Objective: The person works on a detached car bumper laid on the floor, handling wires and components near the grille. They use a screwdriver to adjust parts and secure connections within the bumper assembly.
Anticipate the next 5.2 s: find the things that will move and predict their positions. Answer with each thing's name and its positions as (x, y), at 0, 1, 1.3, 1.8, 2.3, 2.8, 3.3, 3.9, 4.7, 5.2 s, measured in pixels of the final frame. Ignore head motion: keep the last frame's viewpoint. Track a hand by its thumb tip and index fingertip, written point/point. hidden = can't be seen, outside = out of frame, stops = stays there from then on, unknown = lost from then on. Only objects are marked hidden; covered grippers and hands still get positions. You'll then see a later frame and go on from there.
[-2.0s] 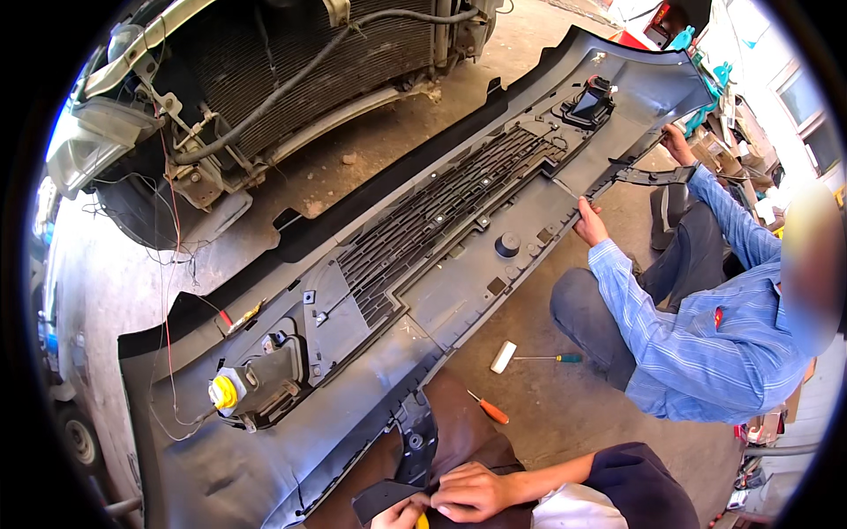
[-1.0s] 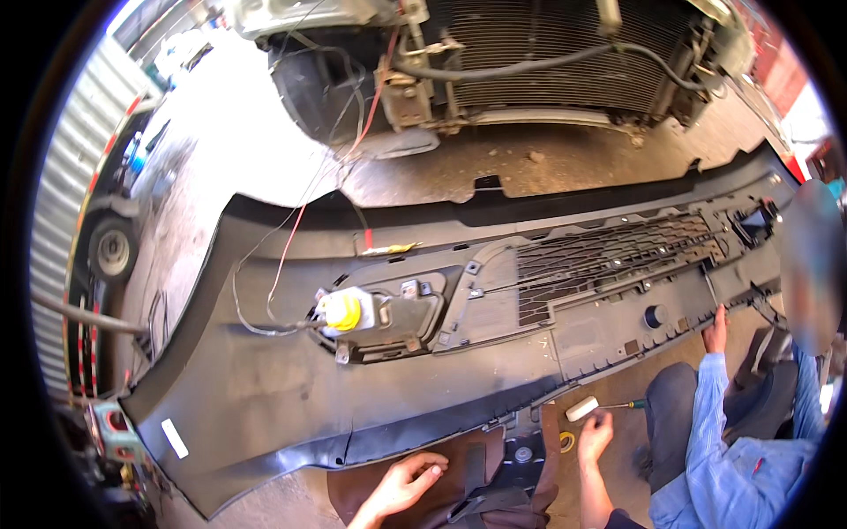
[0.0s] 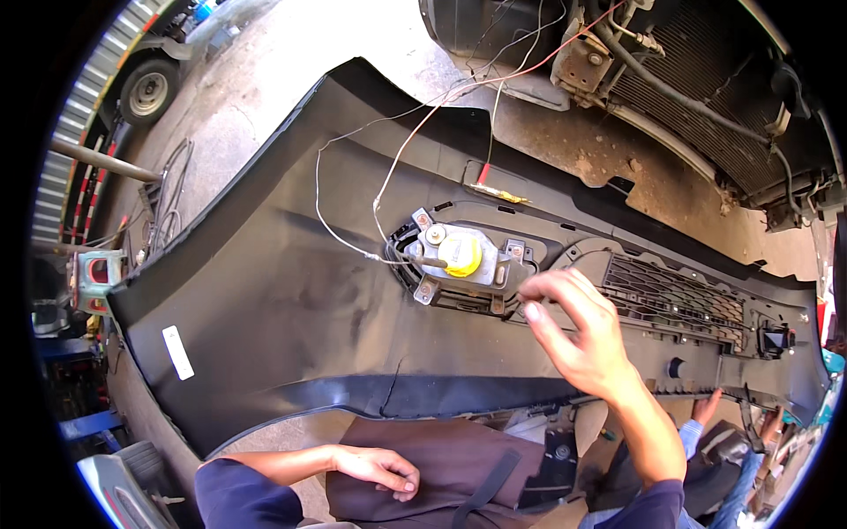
red and black wire pair: (426, 119) (404, 118) (405, 103) (480, 72) (534, 73) (554, 80) (538, 72) (635, 182) (645, 181) (708, 103)
white test lead with red clip: (500, 194) (500, 194) (500, 194) (500, 194) (500, 194) (500, 194) (500, 194) (500, 194) (524, 71) (499, 23)
left hand: (410, 490)/(404, 500) (367, 455)/(390, 468) (344, 141)/(374, 158) (424, 181)/(451, 228) (389, 143)/(407, 151) (444, 142)/(473, 159) (475, 280)/(459, 322) (421, 457)/(424, 446) outside unknown
right hand: (534, 311)/(533, 295) (386, 250)/(383, 233) (375, 293)/(375, 273) (444, 85)/(421, 138) (503, 52)/(505, 82) (538, 60)/(535, 74) (572, 54)/(537, 68) (649, 76)/(626, 79) (628, 276)/(629, 260) unknown

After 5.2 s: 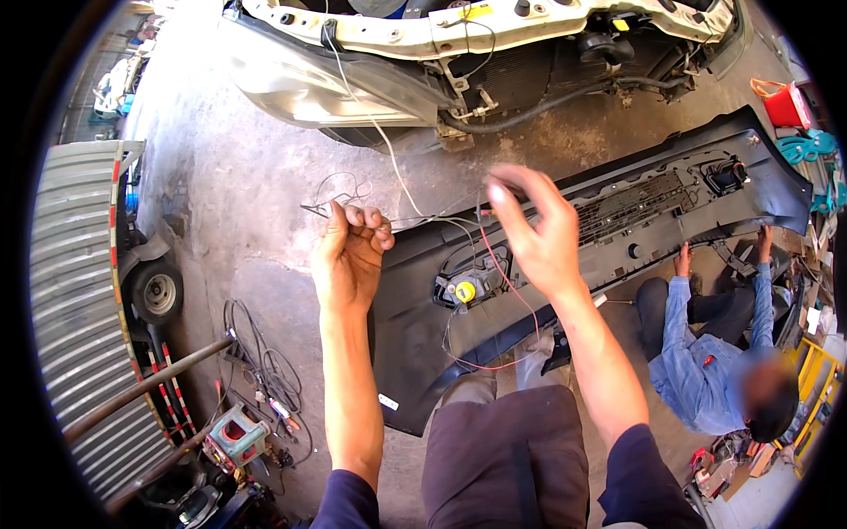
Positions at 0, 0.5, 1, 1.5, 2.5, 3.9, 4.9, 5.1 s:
red and black wire pair: (492, 257) (434, 308) (387, 303) (410, 313) (409, 299) (428, 335) (388, 373) (371, 411)
white test lead with red clip: (400, 179) (465, 193) (425, 175) (408, 192) (470, 199) (532, 222) (509, 190) (489, 196)
left hand: (326, 207)/(355, 220) (292, 266)/(311, 292) (306, 297)/(318, 310) (313, 297)/(332, 305) (445, 361)/(470, 360) (537, 354)/(560, 331) (484, 290)/(500, 242) (542, 285)/(555, 261)
right hand: (490, 197)/(498, 175) (497, 111)/(485, 116) (522, 65)/(509, 72) (468, 314)/(447, 309) (515, 307)/(510, 291) (379, 507)/(365, 490) (425, 466)/(434, 456) (425, 483)/(429, 468)

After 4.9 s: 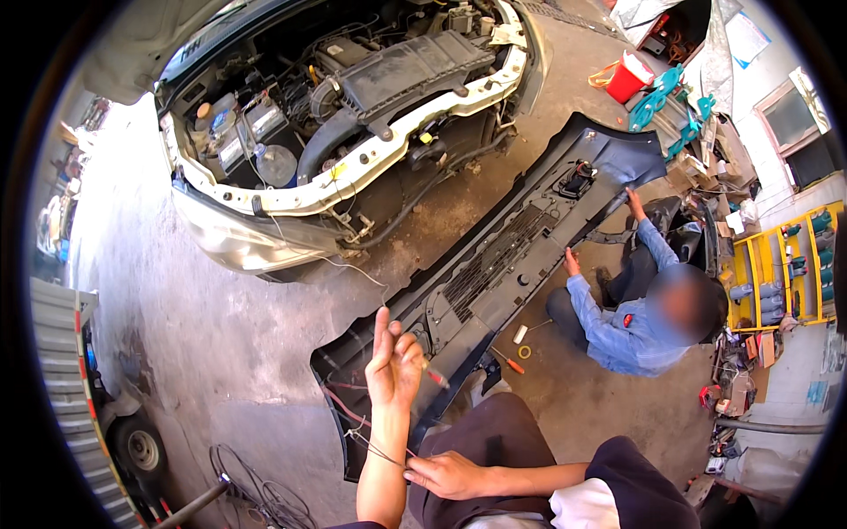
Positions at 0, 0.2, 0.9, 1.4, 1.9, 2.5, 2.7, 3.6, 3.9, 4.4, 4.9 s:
red and black wire pair: (355, 418) (350, 437) (367, 424) (334, 382) (340, 380) (408, 417) (413, 472) (456, 424) (530, 359) (558, 322) (509, 302)
white test lead with red clip: (371, 278) (372, 287) (366, 253) (263, 208) (291, 238) stops
left hand: (384, 337)/(383, 309) (430, 328)/(433, 310) (397, 267)/(396, 254) (253, 213)/(249, 203) (301, 304)/(296, 291) (448, 507)/(444, 513) (432, 508)/(416, 516) (431, 420)/(408, 442) (554, 374)/(527, 385) (554, 327)/(539, 336) (466, 336)/(459, 336)
right hand: (409, 476)/(414, 469) (408, 478)/(407, 468) (444, 486)/(436, 473) (419, 471)/(407, 453) (425, 478)/(410, 465) (491, 463)/(476, 481) (484, 439)/(464, 450) (531, 405)/(534, 408) (544, 380)/(539, 395) (587, 323)/(585, 303) (595, 243)/(593, 238)

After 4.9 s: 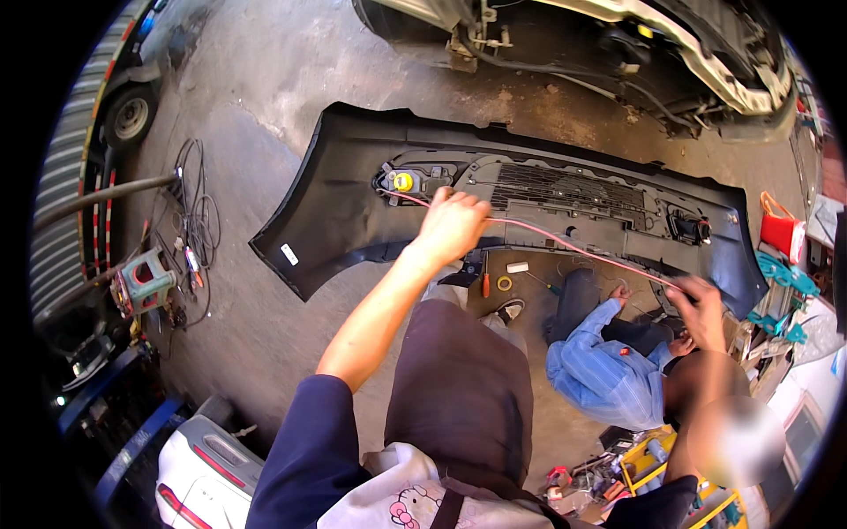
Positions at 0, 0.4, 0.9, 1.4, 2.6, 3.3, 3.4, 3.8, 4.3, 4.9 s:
red and black wire pair: (556, 239) (546, 230) (563, 207) (615, 240) (546, 217) (545, 203) (542, 203) (545, 208) (541, 211) (527, 224)
left hand: (486, 222)/(480, 214) (439, 219)/(433, 216) (424, 209)/(419, 207) (409, 200)/(402, 197) (448, 225)/(441, 223) (455, 198)/(453, 192) (458, 199)/(456, 193) (464, 197)/(464, 191) (463, 205)/(460, 198) (481, 212)/(478, 206)
right hand: (672, 293)/(674, 288) (714, 264)/(718, 259) (737, 246)/(747, 244) (771, 287)/(774, 296) (588, 295)/(591, 290) (627, 238)/(657, 229) (639, 234)/(669, 221) (681, 220)/(716, 204) (703, 182)/(731, 158) (482, 208)/(482, 194)

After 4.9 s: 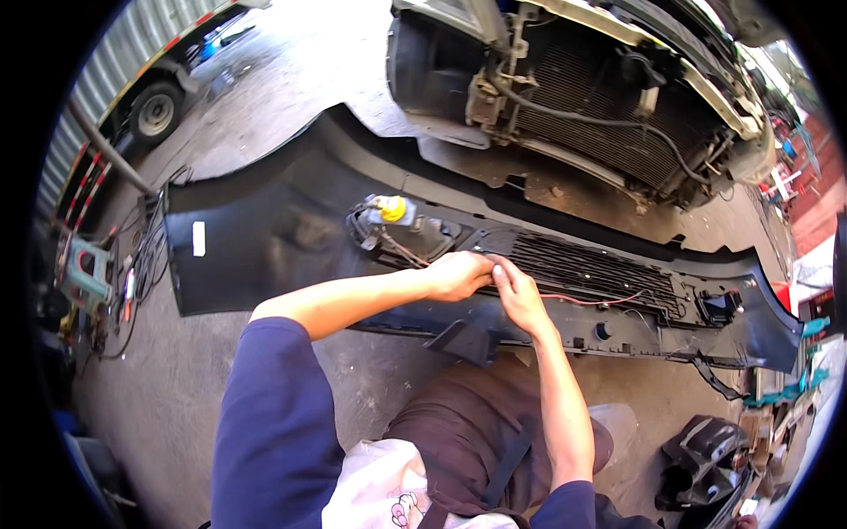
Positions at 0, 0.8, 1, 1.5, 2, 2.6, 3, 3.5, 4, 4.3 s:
red and black wire pair: (556, 296) (547, 304) (552, 312) (557, 320) (542, 320) (520, 314) (513, 309) (513, 312) (520, 314) (522, 317)
left hand: (489, 282)/(485, 278) (354, 193)/(377, 221) (348, 203)/(372, 220) (366, 226)/(366, 227) (386, 236)/(382, 254) (406, 261)/(403, 267) (405, 279)/(402, 288) (418, 274)/(415, 289) (414, 283)/(417, 292) (409, 283)/(415, 286)
right hand: (494, 271)/(493, 256) (462, 292)/(463, 289) (460, 291)/(459, 288) (470, 303)/(470, 302) (477, 310)/(479, 309) (456, 307)/(464, 308) (447, 301)/(455, 298) stops

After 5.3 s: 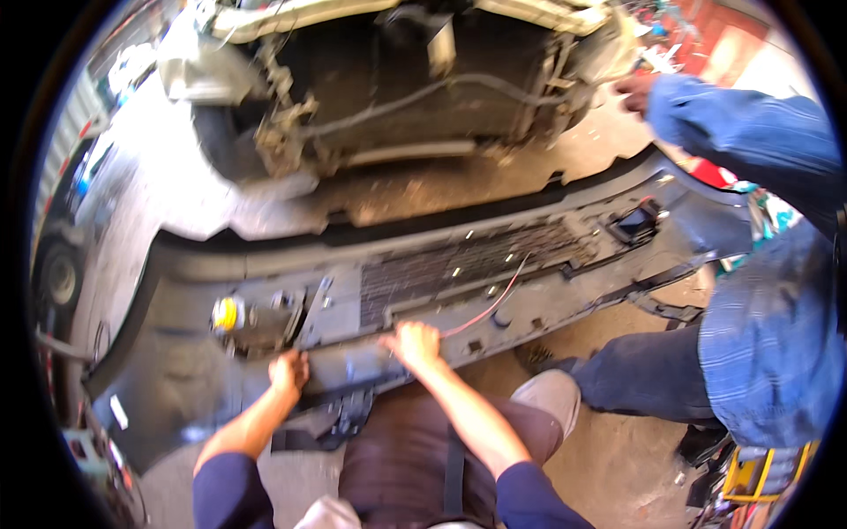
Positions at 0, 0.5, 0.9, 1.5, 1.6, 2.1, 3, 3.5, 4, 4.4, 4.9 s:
red and black wire pair: (457, 331) (465, 329) (470, 316) (485, 299) (489, 297) (495, 282) (459, 294) (461, 295) (467, 288) stops
left hand: (295, 350)/(295, 353) (298, 351)/(302, 351) (297, 350)/(302, 352) (298, 350)/(302, 352) (297, 351)/(302, 353) (303, 354)/(307, 362) (434, 319)/(437, 308) (442, 308)/(442, 292) (448, 302)/(442, 296) (447, 295)/(441, 296) (450, 291)/(443, 292)
right hand: (383, 342)/(403, 337) (404, 332)/(419, 331) (415, 324)/(423, 320) (431, 317)/(441, 313) (439, 313)/(449, 310) (453, 300)/(456, 292) (462, 296)/(465, 294) (463, 294)/(470, 291) (466, 291)/(468, 288) stops

